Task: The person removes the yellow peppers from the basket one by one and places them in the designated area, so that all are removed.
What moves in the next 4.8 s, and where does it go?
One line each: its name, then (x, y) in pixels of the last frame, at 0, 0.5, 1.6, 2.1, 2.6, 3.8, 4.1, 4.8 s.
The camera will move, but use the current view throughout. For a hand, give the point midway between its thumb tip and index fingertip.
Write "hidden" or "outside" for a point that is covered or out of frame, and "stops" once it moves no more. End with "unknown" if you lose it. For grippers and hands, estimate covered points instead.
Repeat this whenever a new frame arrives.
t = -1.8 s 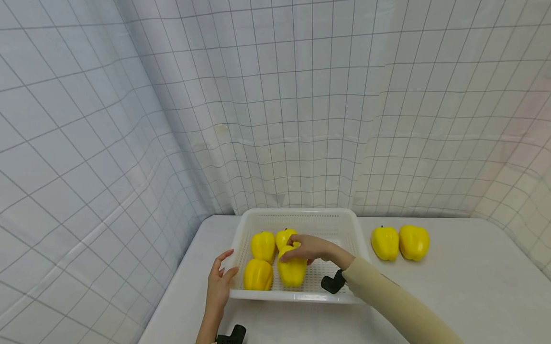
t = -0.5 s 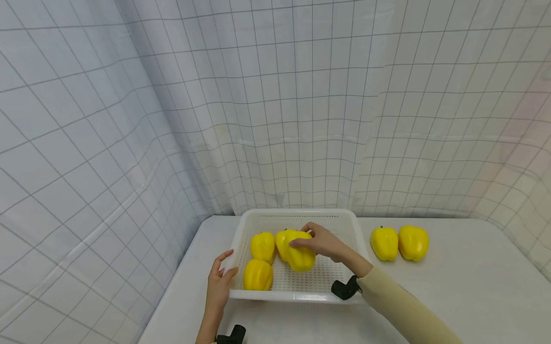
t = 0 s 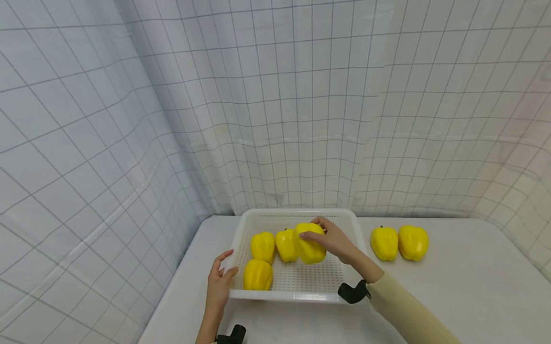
yellow bell pepper: (310, 243) (331, 235) (402, 233) (433, 233) (448, 235) (446, 244) stops
right hand: (297, 232) (320, 223) (396, 221) (429, 223) (442, 227) (444, 235) (444, 235) (448, 238)

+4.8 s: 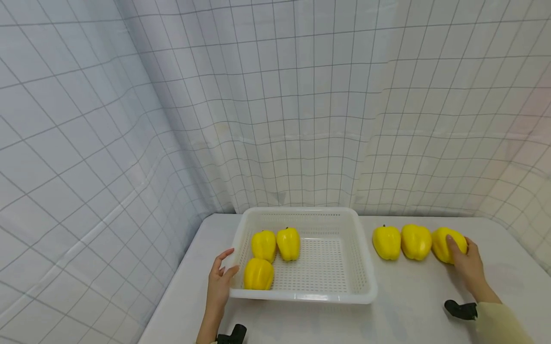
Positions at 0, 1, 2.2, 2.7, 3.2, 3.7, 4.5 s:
right hand: (452, 238) (457, 228) (356, 237) (324, 251) (300, 239) (287, 228) (281, 235)

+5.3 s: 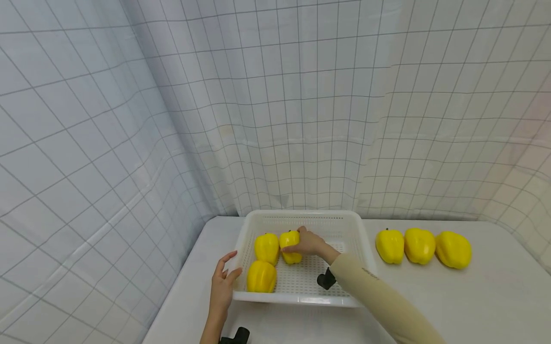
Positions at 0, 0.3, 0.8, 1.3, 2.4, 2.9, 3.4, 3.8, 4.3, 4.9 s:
yellow bell pepper: (291, 247) (291, 248) (292, 249) (295, 251) (294, 246) (292, 240) (292, 238) (297, 235) (310, 236) (345, 242)
right hand: (282, 242) (281, 242) (282, 244) (285, 246) (284, 238) (282, 234) (282, 231) (287, 229) (302, 229) (336, 235)

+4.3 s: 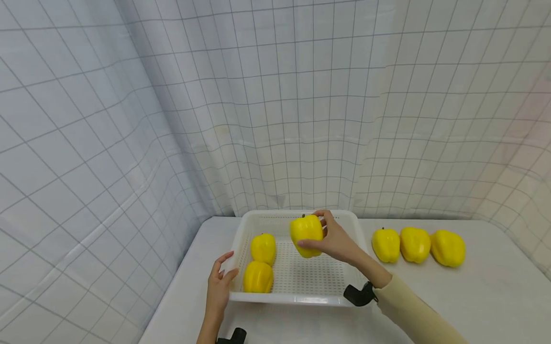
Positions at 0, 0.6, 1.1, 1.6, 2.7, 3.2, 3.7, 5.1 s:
yellow bell pepper: (307, 236) (341, 242) (376, 251) (399, 262) (399, 281) stops
right hand: (299, 229) (333, 234) (368, 242) (392, 254) (393, 273) (393, 272) (392, 272) (396, 262)

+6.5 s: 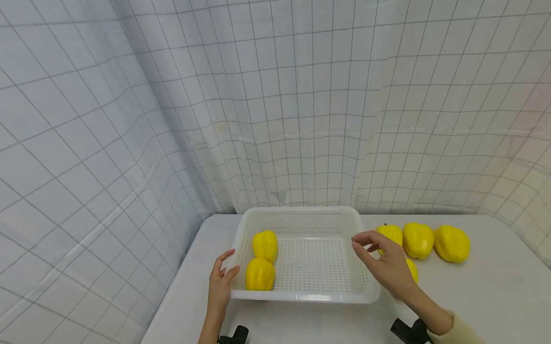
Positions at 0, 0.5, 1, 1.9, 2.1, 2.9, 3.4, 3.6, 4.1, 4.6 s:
right hand: (344, 243) (308, 241) (281, 246) (259, 259) (257, 260) (250, 269) stops

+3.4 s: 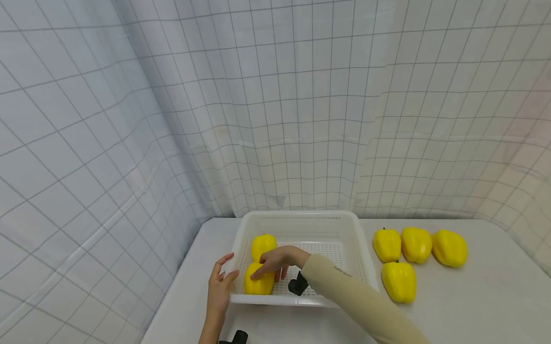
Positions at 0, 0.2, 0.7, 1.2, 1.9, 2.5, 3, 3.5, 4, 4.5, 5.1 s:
yellow bell pepper: (259, 279) (259, 279) (259, 280) (260, 280) (261, 278) (264, 274) (269, 262) (284, 245) (299, 239) (323, 240) (367, 249)
right hand: (248, 273) (247, 271) (247, 272) (248, 273) (249, 271) (252, 267) (258, 253) (272, 236) (287, 230) (312, 229) (359, 236)

